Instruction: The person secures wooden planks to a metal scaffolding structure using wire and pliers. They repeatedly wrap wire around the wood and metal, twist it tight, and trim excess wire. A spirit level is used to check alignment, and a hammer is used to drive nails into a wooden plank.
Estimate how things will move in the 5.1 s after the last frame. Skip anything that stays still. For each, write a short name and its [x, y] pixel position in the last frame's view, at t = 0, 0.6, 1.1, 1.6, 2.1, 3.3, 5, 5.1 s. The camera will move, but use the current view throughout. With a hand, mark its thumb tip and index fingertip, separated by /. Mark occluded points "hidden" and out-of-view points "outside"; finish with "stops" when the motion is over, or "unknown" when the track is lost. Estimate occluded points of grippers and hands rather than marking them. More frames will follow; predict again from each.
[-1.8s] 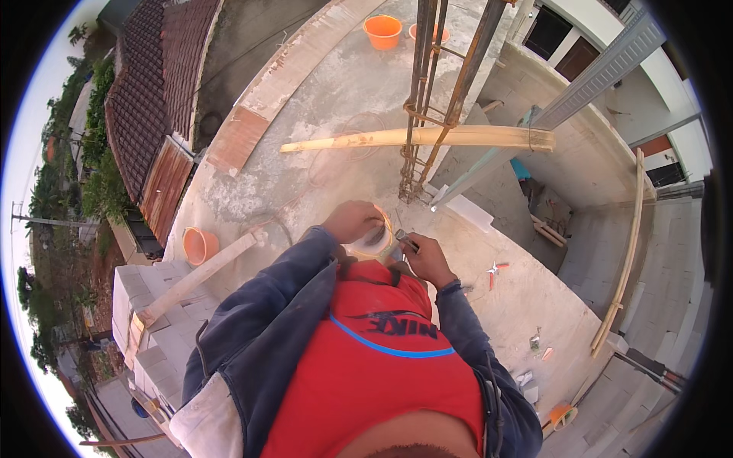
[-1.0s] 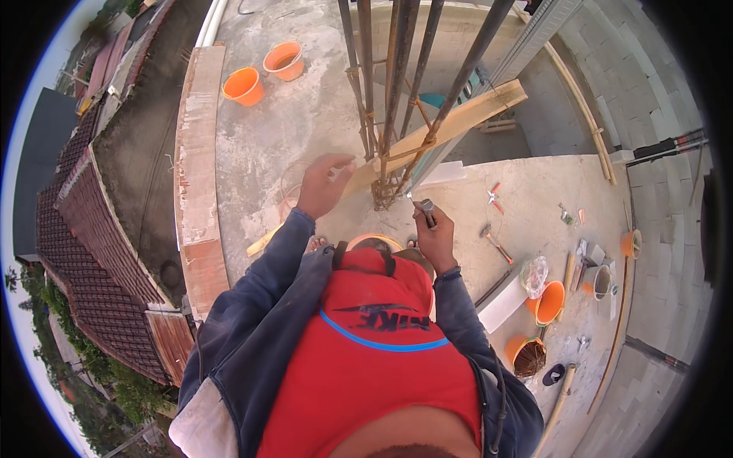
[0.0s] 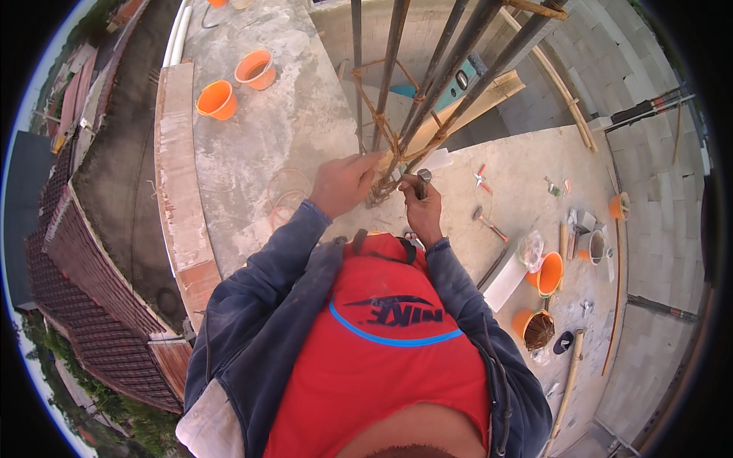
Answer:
dark metal pincer pliers: [421, 187] [410, 184] [408, 184] [415, 198] [407, 197] [404, 187] [397, 216] [397, 217]
thin piece of tie wire: [393, 174] [386, 171] [381, 174] [384, 179] [374, 191] [384, 182] [398, 193] [397, 195]
left hand: [373, 169]/[379, 157] [362, 164]/[375, 138] [373, 159]/[372, 157] [362, 165]/[367, 158] [359, 187]/[357, 186] [376, 185]/[369, 182] [344, 233]/[355, 212] [344, 231]/[354, 211]
right hand: [405, 185]/[404, 178] [397, 183]/[395, 178] [395, 182]/[393, 177] [397, 193]/[397, 192] [387, 193]/[386, 190] [390, 187]/[391, 186] [406, 198]/[400, 197] [406, 198]/[400, 196]

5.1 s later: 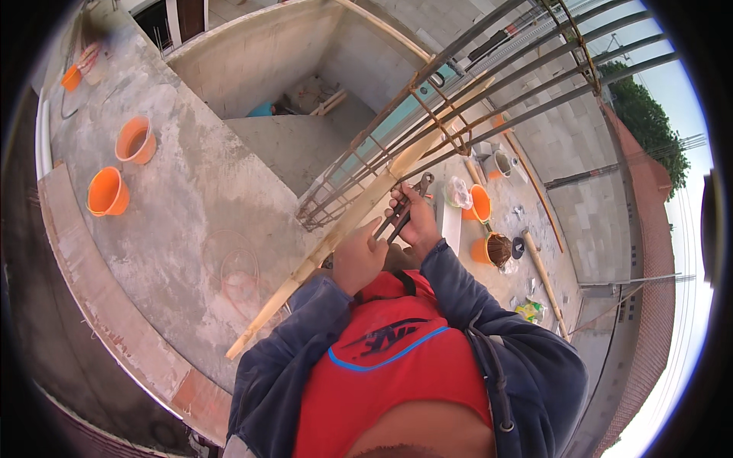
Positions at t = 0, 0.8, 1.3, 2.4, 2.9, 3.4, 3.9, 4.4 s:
dark metal pincer pliers: [405, 206] [414, 210] [415, 208] [418, 203] [421, 205] [412, 209] [403, 206] [418, 206]
left hand: [384, 239]/[379, 217] [409, 207]/[412, 203] [409, 203]/[409, 192] [419, 197]/[429, 196] [419, 185]/[426, 198] [409, 186]/[416, 203] [406, 185]/[410, 201] [423, 190]/[425, 194]
right hand: [406, 187]/[399, 188] [414, 223]/[405, 219] [425, 224]/[414, 210] [419, 217]/[420, 219] [427, 233]/[424, 216] [416, 232]/[418, 207] [405, 226]/[405, 210] [430, 222]/[423, 228]

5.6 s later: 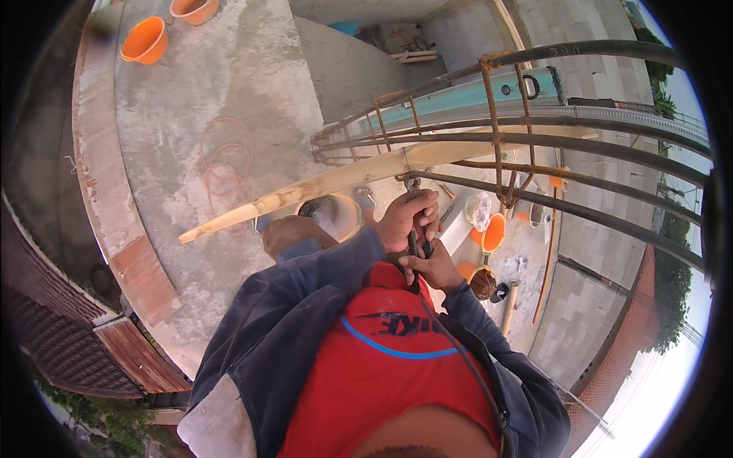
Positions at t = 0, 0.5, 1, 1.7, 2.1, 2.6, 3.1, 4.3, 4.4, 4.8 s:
dark metal pincer pliers: [417, 220] [423, 217] [420, 217] [409, 204] [404, 206] [415, 217] [432, 218] [391, 206] [392, 207] [389, 215]
thin piece of tie wire: [404, 176] [403, 177] [406, 179] [400, 172] [403, 170] [415, 187] [422, 183] [391, 158] [394, 159] [400, 164]
left hand: [432, 193]/[429, 212] [436, 191]/[430, 203] [424, 204]/[442, 203] [421, 217]/[427, 206] [425, 178]/[409, 136] [429, 177]/[430, 120] [435, 173]/[432, 128] [404, 163]/[417, 123] [403, 164]/[415, 123] [400, 171]/[407, 120]
right hand: [403, 259]/[410, 257] [423, 254]/[434, 232] [416, 259]/[435, 238] [403, 234]/[414, 231] [399, 236]/[408, 230] [418, 245]/[417, 238] [435, 244]/[434, 247] [399, 228]/[391, 240] [404, 226]/[393, 241] [404, 231]/[392, 250]

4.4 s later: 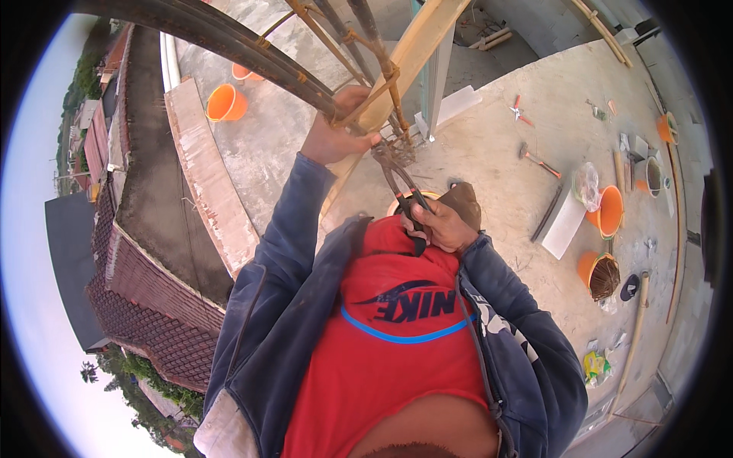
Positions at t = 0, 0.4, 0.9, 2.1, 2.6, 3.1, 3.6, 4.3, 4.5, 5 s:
dark metal pincer pliers: [399, 183] [389, 193] [393, 204] [388, 195] [390, 212] [395, 202] [405, 191] [455, 188] [502, 163] [566, 151]
thin piece of tie wire: [364, 136] [367, 138] [372, 143] [367, 142] [366, 151] [369, 147] [366, 140] [371, 138] hidden hidden
left hand: [377, 137]/[374, 97] [372, 145]/[365, 98] [372, 146]/[361, 102] [358, 153]/[332, 107] [362, 162]/[320, 134] [362, 210]/[336, 195] [358, 171]/[333, 149] [363, 172]/[348, 160] [478, 98]/[447, 73] [435, 22]/[410, 5]
right hand: [416, 201]/[411, 219] [414, 206]/[405, 228] [417, 209]/[409, 231] [408, 204]/[418, 226] [410, 244]/[410, 239] [423, 226]/[395, 216] [430, 200]/[395, 203] [478, 213]/[458, 207] [525, 194]/[508, 185] [569, 155]/[565, 155]

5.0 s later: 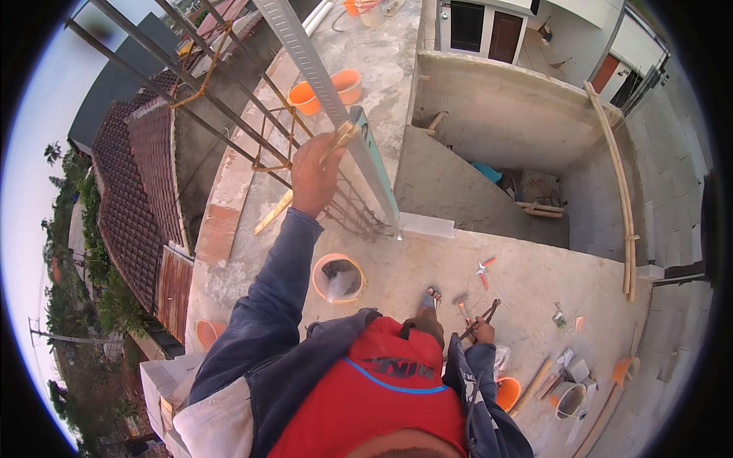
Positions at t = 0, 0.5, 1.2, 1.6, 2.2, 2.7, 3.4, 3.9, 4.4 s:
dark metal pincer pliers: [482, 319] [471, 334] [456, 352] [423, 382] [447, 377] [449, 379] [453, 383] [453, 383] hidden
left hand: [341, 150]/[334, 135] [340, 153]/[330, 134] [399, 245]/[398, 228] [372, 298]/[372, 294] [373, 315]/[371, 314] [347, 354]/[345, 356] [353, 371]/[351, 371] [315, 361]/[315, 360] [304, 390]/[305, 391]
right hand: [475, 320]/[473, 319] [499, 320]/[496, 324] [452, 353]/[449, 358] [426, 385]/[423, 389] [441, 382]/[445, 384] [459, 349]/[458, 351] [427, 341]/[427, 341] [435, 327]/[438, 324] [338, 348]/[339, 345]

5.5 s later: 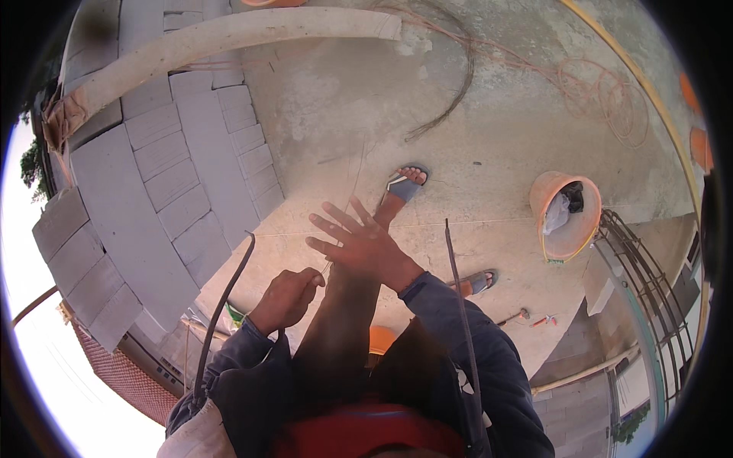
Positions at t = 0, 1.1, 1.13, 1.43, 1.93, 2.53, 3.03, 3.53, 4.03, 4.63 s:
thin piece of tie wire: [328, 266] outside outside outside hidden [653, 414] hidden hidden hidden hidden
left hand: [313, 278]/[314, 282] outside outside unknown
right hand: [338, 252]/[326, 235] outside outside outside unknown

